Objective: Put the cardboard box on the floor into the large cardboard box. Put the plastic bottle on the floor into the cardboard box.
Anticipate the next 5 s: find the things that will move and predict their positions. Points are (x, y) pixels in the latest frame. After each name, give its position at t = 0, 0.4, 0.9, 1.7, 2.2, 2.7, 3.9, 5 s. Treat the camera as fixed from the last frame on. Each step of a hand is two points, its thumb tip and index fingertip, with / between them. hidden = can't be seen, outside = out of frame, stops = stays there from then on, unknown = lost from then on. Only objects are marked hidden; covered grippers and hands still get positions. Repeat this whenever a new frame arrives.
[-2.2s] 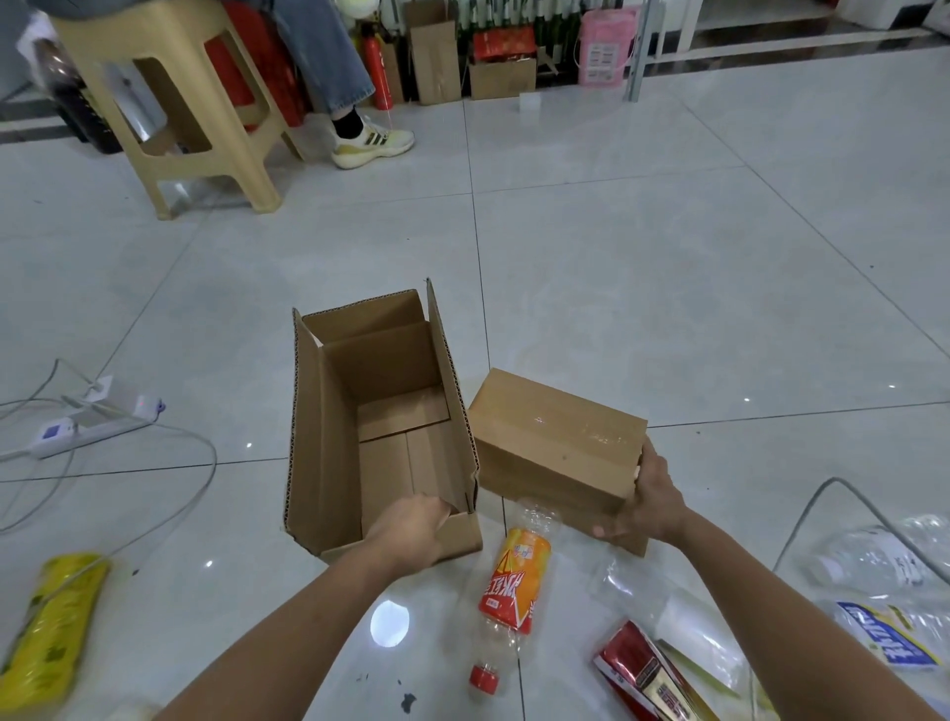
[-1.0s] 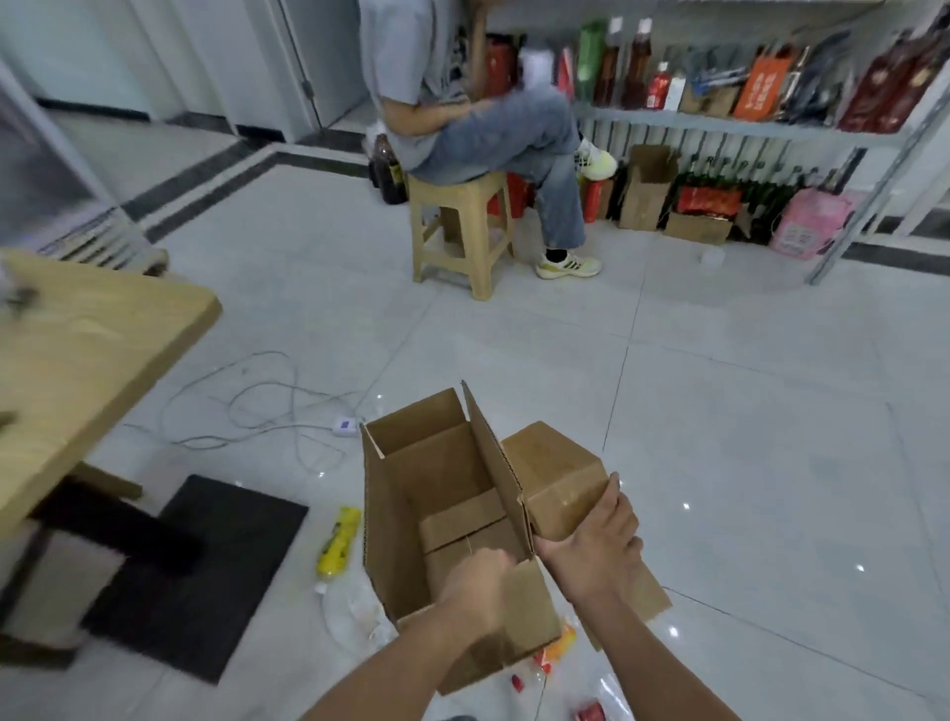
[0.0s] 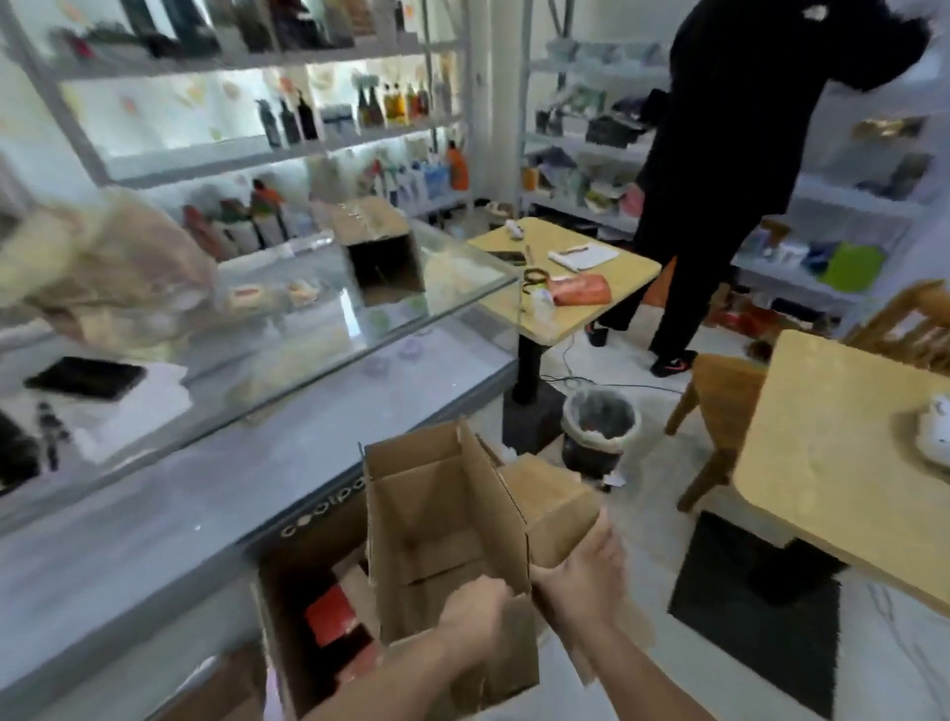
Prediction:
open cardboard box: (441, 557) (367, 571) (334, 601) (342, 583) (379, 545) (363, 564) hidden hidden
plain taped cardboard box: (552, 513) (482, 492) (497, 458) (450, 494) (463, 490) stops
left hand: (500, 612)/(498, 608) (429, 616)/(427, 611) (400, 632)/(403, 629) (402, 593)/(401, 602) (419, 583)/(426, 589) (399, 612)/(376, 572) outside outside
right hand: (512, 558)/(610, 507) (474, 522)/(535, 459) (483, 476)/(541, 441) (457, 536)/(494, 495) (389, 483)/(400, 466) (368, 515)/(387, 463) outside outside

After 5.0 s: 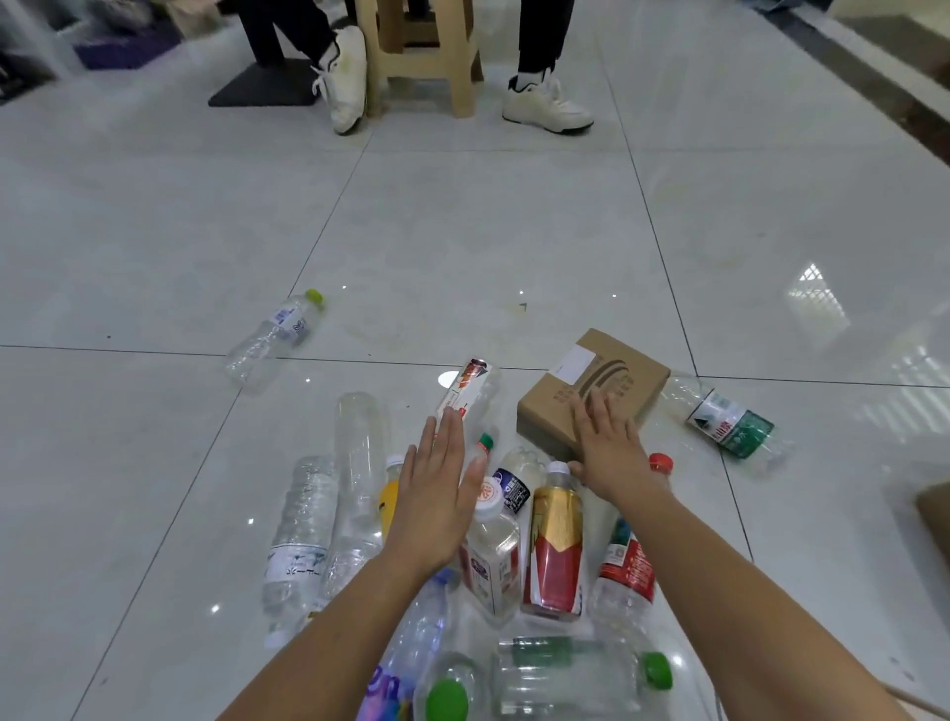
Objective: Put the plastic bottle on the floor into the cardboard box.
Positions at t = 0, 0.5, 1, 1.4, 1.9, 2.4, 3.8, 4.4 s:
small printed cardboard box with white sticker: (594, 391) (610, 410) (622, 420) (628, 432) (646, 415) outside hidden hidden
left hand: (477, 453)/(454, 404) (486, 471)/(467, 414) (477, 489)/(467, 426) (489, 517)/(484, 443) (505, 529)/(498, 442) (710, 454)/(667, 361) unknown
right hand: (568, 457)/(576, 390) (536, 454)/(558, 414) (579, 485)/(550, 413) (604, 497)/(562, 439) (653, 495)/(608, 422) outside unknown

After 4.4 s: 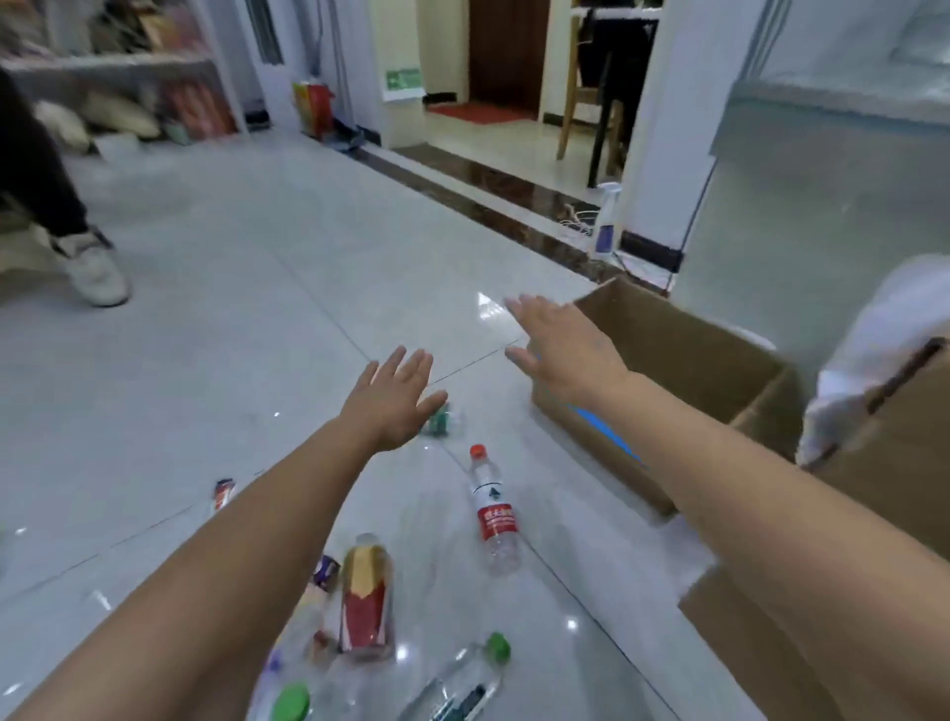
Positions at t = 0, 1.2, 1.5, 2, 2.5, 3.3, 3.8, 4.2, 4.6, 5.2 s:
red-capped water bottle with red label: (494, 510) (494, 510) (486, 517) (464, 543) (457, 543) (564, 387) (695, 370) (714, 397) stops
clear bottle with white cap: (309, 636) (309, 636) (309, 636) (309, 636) (297, 673) (513, 388) (657, 344) (622, 353) stops
left hand: (439, 391)/(426, 351) (325, 545)/(314, 564) (319, 552)/(302, 583) (323, 560)/(295, 587) (337, 632)/(284, 639) (540, 366)/(530, 373) (667, 345)/(641, 318) (600, 367)/(555, 341) (394, 437)/(353, 409) (307, 598)/(270, 549)
right hand: (506, 344)/(507, 293) (503, 505)/(453, 488) (483, 519)/(460, 493) (460, 563)/(479, 506) (472, 596)/(484, 586) (556, 403)/(571, 413) (667, 349)/(671, 357) (624, 355)/(683, 354) (457, 420)/(494, 375) (378, 536)/(348, 500)

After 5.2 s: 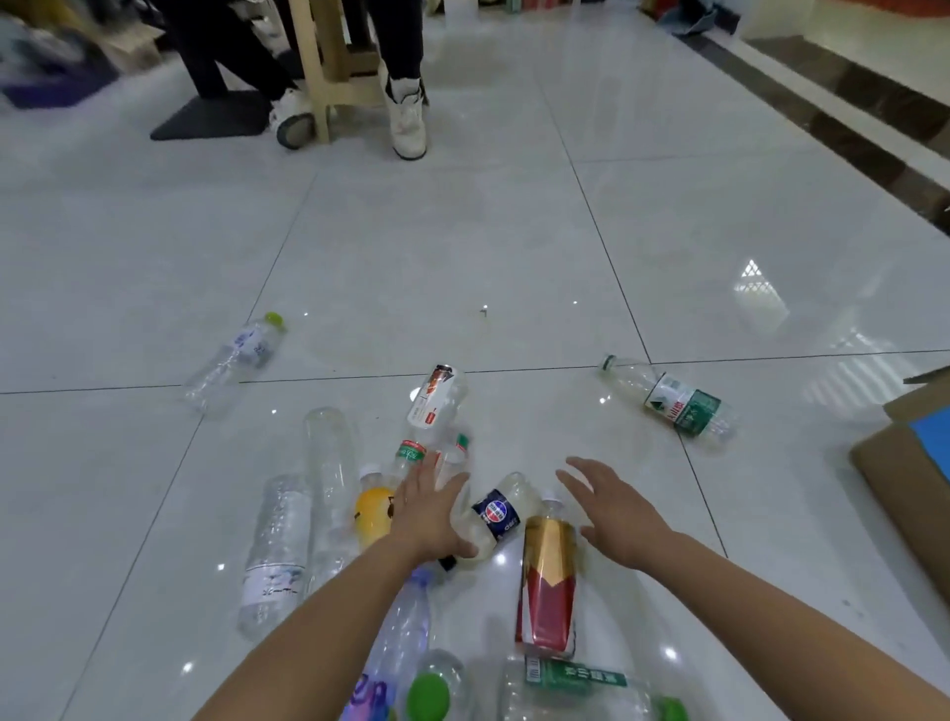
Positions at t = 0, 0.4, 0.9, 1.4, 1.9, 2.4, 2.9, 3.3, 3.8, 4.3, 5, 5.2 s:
Pepsi bottle: (497, 514) (497, 514) (512, 511) (523, 487) outside outside hidden hidden hidden hidden hidden hidden
red and gold bottle: (548, 580) (548, 585) (556, 592) (622, 510) outside outside hidden hidden hidden hidden hidden hidden
water bottle with green and white label: (675, 401) (675, 401) (675, 401) (675, 401) (675, 401) (675, 401) (675, 401) (675, 401) (675, 401) (659, 388) (673, 372) (631, 362)
clear bottle with white and orange label: (430, 407) (430, 407) (430, 407) (430, 407) (430, 407) (430, 407) (430, 407) (430, 407) (430, 407) (430, 407) (435, 386) (457, 391)
left hand: (479, 544)/(462, 466) (481, 557)/(460, 499) (474, 551)/(471, 504) (512, 509)/(480, 471) (928, 460)/(881, 437) outside outside/(925, 380) (532, 428)/(490, 379) (448, 448)/(401, 406) (481, 418)/(435, 379) (463, 446)/(424, 393) (485, 462)/(450, 397)
right hand: (577, 525)/(558, 463) (586, 531)/(537, 495) (617, 598)/(603, 553) (679, 568)/(697, 555) outside outside outside (697, 417)/(716, 417) (614, 399)/(643, 386) (614, 394)/(642, 368) (595, 399)/(600, 389) (590, 420)/(592, 416)

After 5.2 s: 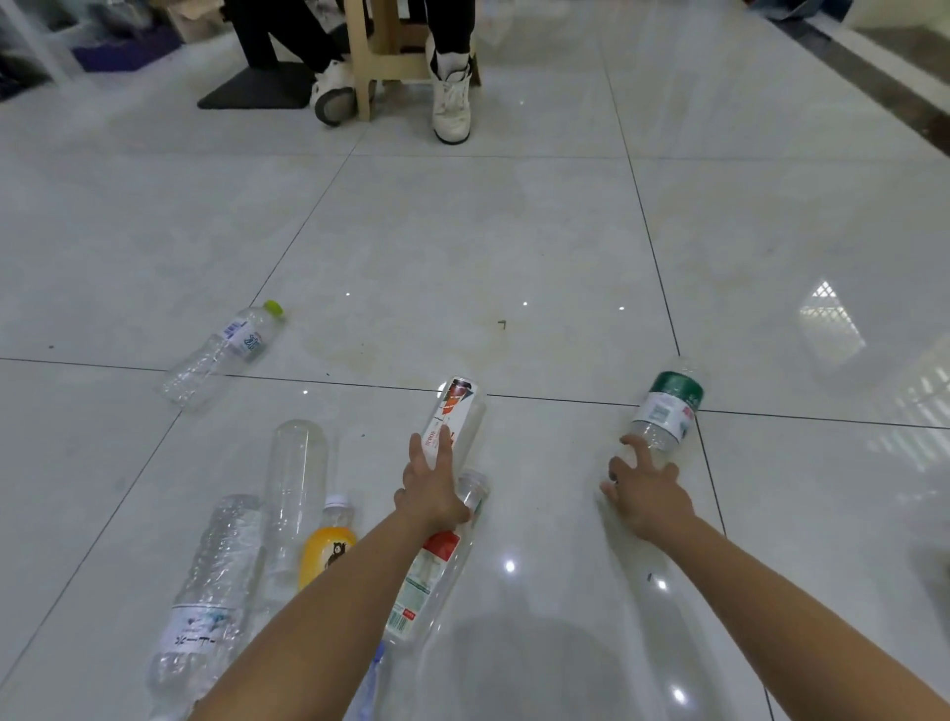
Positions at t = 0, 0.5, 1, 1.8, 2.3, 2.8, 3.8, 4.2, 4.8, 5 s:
water bottle with green and white label: (667, 412) (606, 459) (668, 470) hidden outside hidden hidden hidden hidden hidden
clear bottle with white and orange label: (451, 421) (449, 437) (536, 419) outside hidden hidden hidden hidden hidden hidden
bottle with yellow label: (327, 553) (327, 553) (327, 553) (327, 553) (327, 553) (327, 553) (392, 572) (393, 560) (423, 536) (483, 514)
clear bottle with red, white and green label: (430, 568) (430, 568) (430, 568) (430, 568) (430, 568) (430, 568) (515, 526) (513, 540) (522, 538) (618, 552)
clear unlabelled bottle: (295, 486) (295, 486) (295, 486) (295, 486) (295, 486) (295, 486) (309, 472) (306, 487) stops
left hand: (472, 512)/(441, 426) (451, 511)/(398, 461) (538, 494)/(504, 467) outside outside (395, 515)/(354, 449) (362, 593)/(381, 531) (396, 572)/(370, 521) (444, 586)/(433, 586) (488, 547)/(486, 565)
right hand: (605, 477)/(609, 470) (629, 551)/(653, 478) (644, 557)/(662, 563) outside outside (565, 513)/(618, 455) (549, 594)/(565, 574) (539, 613)/(564, 595) (530, 638)/(542, 620) (583, 620)/(595, 602)

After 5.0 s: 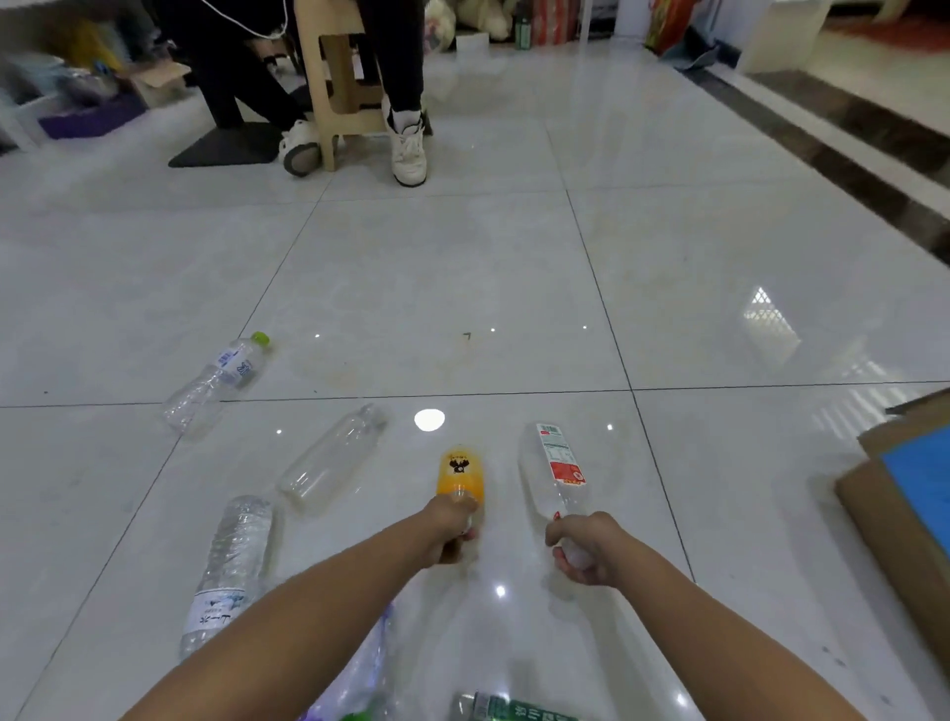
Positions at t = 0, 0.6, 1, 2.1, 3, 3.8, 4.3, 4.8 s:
bottle with yellow label: (460, 480) outside outside hidden hidden hidden hidden hidden
clear bottle with red, white and green label: (558, 473) outside outside hidden hidden hidden hidden hidden
clear bottle with green cap: outside outside outside outside outside (557, 677) outside outside
green-capped bottle with green label: (512, 709) (512, 709) (512, 709) (512, 709) outside outside outside outside
left hand: (467, 506)/(466, 518) outside outside (448, 619)/(402, 554) outside (606, 696)/(531, 660) outside outside
right hand: (547, 550)/(554, 534) outside outside (559, 579)/(622, 511) outside outside outside outside

